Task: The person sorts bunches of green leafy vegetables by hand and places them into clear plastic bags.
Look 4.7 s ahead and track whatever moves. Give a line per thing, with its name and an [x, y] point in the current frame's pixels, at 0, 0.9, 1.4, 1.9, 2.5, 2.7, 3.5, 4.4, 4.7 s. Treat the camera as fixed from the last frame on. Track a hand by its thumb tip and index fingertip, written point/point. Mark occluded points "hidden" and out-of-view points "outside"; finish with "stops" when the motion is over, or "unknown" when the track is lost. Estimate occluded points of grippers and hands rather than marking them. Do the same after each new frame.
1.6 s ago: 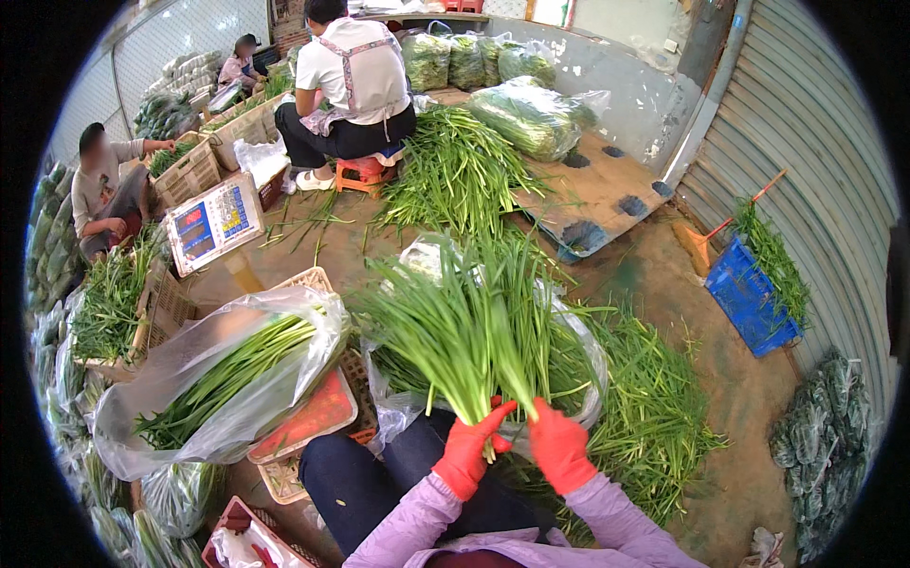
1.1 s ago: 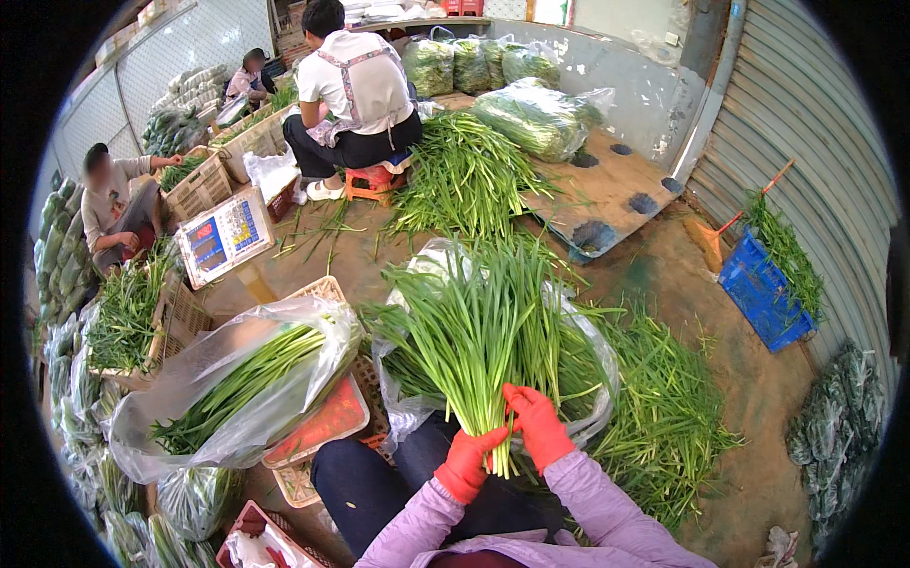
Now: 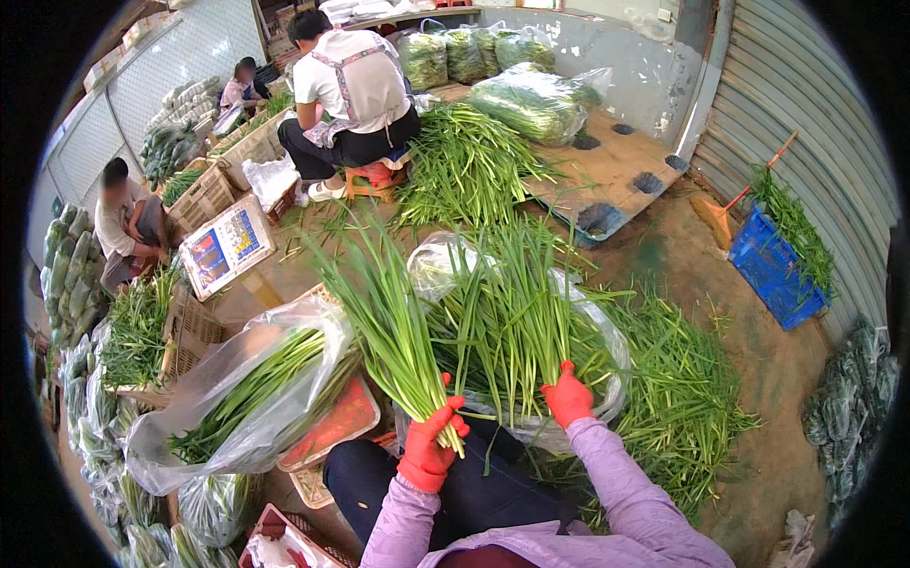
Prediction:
large bunch of garlic chives: [398, 341] [458, 356] [433, 356] [450, 354] [471, 360] [473, 360] [455, 361] [457, 362] [464, 363]
left hand: [445, 411]/[440, 381] [505, 417]/[499, 392] [477, 412]/[467, 381] [505, 419]/[493, 393] [523, 426]/[518, 404] [524, 426]/[518, 406] [511, 416]/[501, 392] [508, 418]/[502, 387] [525, 430]/[522, 394]
right hand: [548, 384]/[564, 381] [561, 437]/[564, 438] [546, 377]/[558, 376] [576, 377]/[571, 380] [521, 432]/[524, 428] [522, 426]/[523, 423] [535, 411]/[537, 415] [549, 396]/[552, 378] [552, 424]/[558, 426]

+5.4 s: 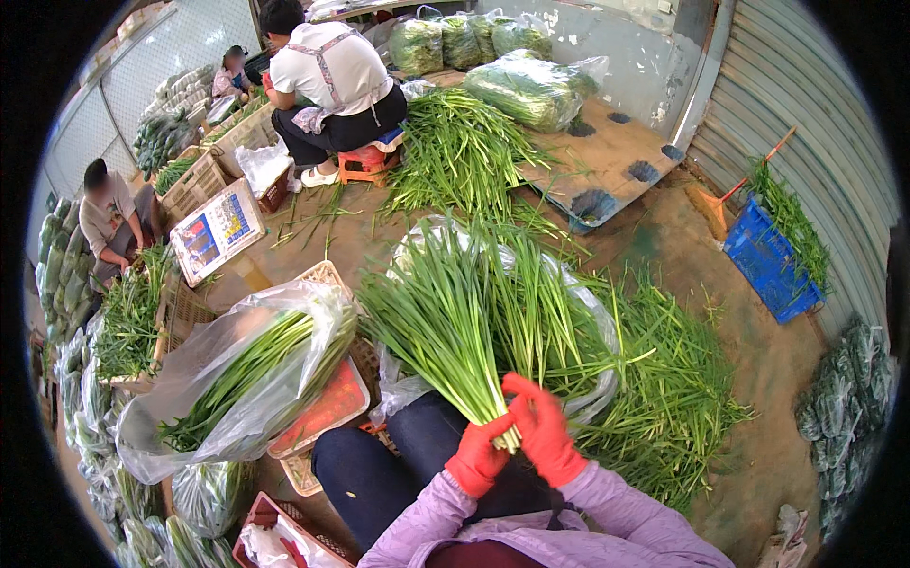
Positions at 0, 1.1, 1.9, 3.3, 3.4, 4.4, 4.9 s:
large bunch of garlic chives: [455, 348] [434, 332] [422, 336] [462, 330] [459, 332] [458, 335] [474, 332]
left hand: [511, 415]/[512, 395] [490, 395]/[484, 372] [457, 389]/[456, 358] [505, 416]/[505, 381] [505, 420]/[503, 385] [495, 436]/[500, 403] [509, 398]/[523, 392]
right hand: [515, 404]/[519, 382] [525, 386]/[527, 375] [535, 368]/[526, 387] [484, 454]/[505, 409] [481, 453]/[501, 408] [559, 265]/[547, 256] [527, 346]/[530, 339]

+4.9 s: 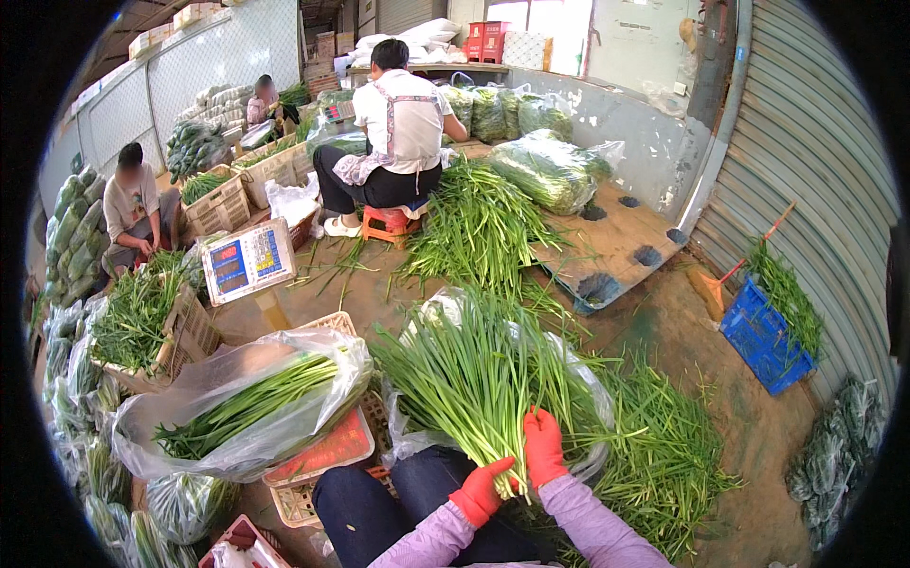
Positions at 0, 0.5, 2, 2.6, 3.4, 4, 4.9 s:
left hand: [508, 459]/[520, 456] [516, 470]/[522, 459] [511, 471]/[519, 456] [514, 473]/[517, 461] [520, 479]/[523, 462] stops
right hand: [528, 415]/[531, 409] [530, 372]/[537, 359] [528, 364]/[527, 371] [540, 451]/[545, 453] [506, 388]/[507, 371] [534, 360]/[532, 363] [629, 374]/[642, 351]

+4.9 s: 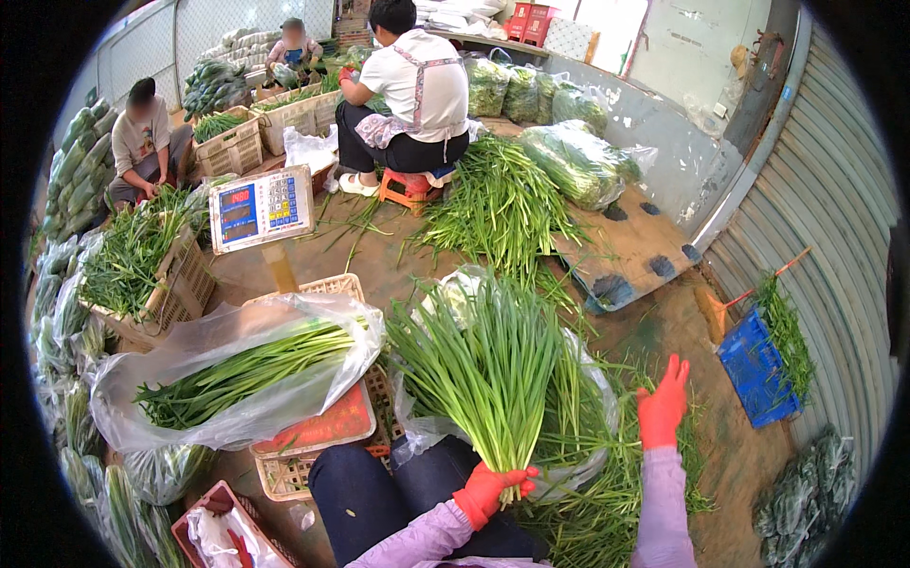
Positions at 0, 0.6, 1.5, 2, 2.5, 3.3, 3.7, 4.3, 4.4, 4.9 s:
large bunch of garlic chives: [491, 386] [496, 387] [560, 397] [542, 391] [534, 396] [537, 396] [531, 401] [549, 391] [544, 402] [543, 413]
left hand: [526, 474]/[529, 455] [527, 478]/[530, 462] [538, 507]/[518, 471] [517, 461]/[543, 475] [519, 462]/[540, 474] [537, 484]/[537, 476] [527, 477]/[532, 474] [542, 492]/[532, 469] [540, 491]/[539, 474] [534, 497]/[539, 481]
right hand: [645, 385]/[662, 365] [616, 433]/[621, 419] [549, 461]/[531, 432] [549, 448]/[522, 453] [537, 452]/[527, 448] [521, 432]/[530, 436] [576, 445]/[563, 449] [528, 453]/[546, 433] [530, 454]/[544, 435] [579, 418]/[590, 411]

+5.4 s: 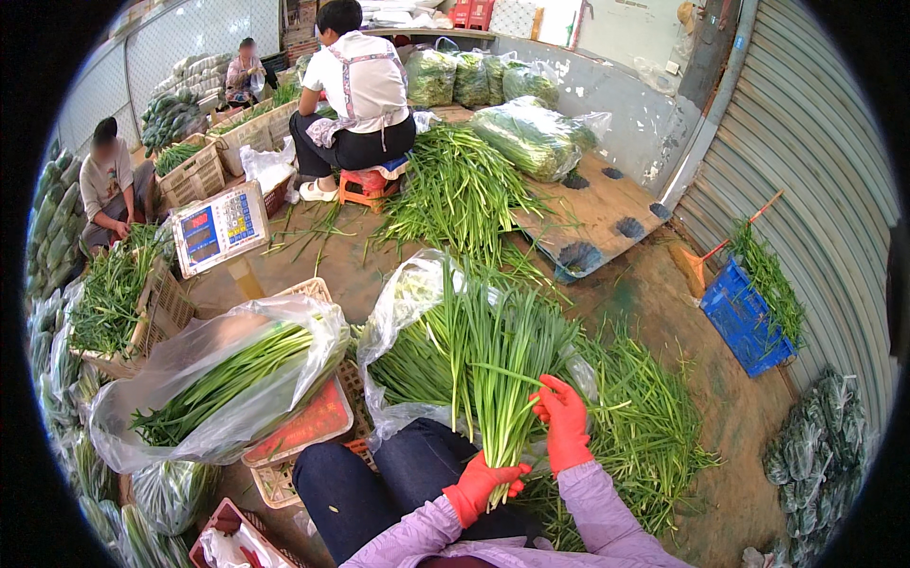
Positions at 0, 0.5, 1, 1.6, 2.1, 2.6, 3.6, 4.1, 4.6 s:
large bunch of garlic chives: [512, 383] [512, 383] [512, 385] [519, 378] [503, 385] [506, 380] [468, 374] [475, 357] [490, 314]
left hand: [521, 473]/[519, 453] [525, 474]/[522, 455] [524, 470]/[526, 459] [536, 471]/[523, 454] [528, 468]/[522, 441] [531, 472]/[527, 461] [524, 449]/[522, 438] [513, 452]/[507, 420] [414, 460]/[409, 423]
right hand: [539, 389]/[547, 377] [542, 393]/[546, 376] [534, 468]/[526, 459] [540, 467]/[528, 472] [516, 419]/[516, 418] [535, 384]/[548, 375] [561, 419]/[560, 417] [460, 439]/[464, 444] [494, 329]/[469, 299]

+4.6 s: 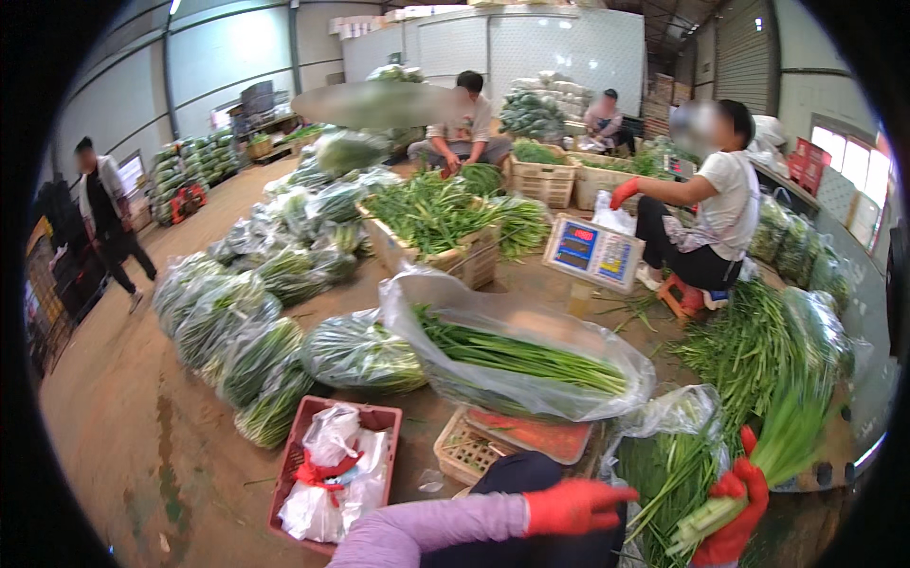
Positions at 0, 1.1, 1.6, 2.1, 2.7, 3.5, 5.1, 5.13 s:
large bunch of garlic chives: [775, 447] [513, 346] [539, 354] stops
small bunch of garlic chives: [669, 473] [669, 473] [669, 473] [680, 473] [672, 497] [678, 494] [680, 501] [682, 503]
left hand: [608, 519]/[630, 494] [395, 321]/[417, 316] [457, 320]/[479, 305] [637, 545]/[652, 532] [639, 535]/[640, 546] [641, 543]/[638, 545] [641, 536]/[644, 552] [640, 537]/[642, 554]
right hand: [745, 467]/[740, 441] [580, 369]/[594, 357] [708, 369]/[702, 356] [639, 515]/[642, 524] [661, 530]/[649, 538] [683, 496]/[688, 503] [690, 560]/[685, 549] [683, 547]/[676, 537]

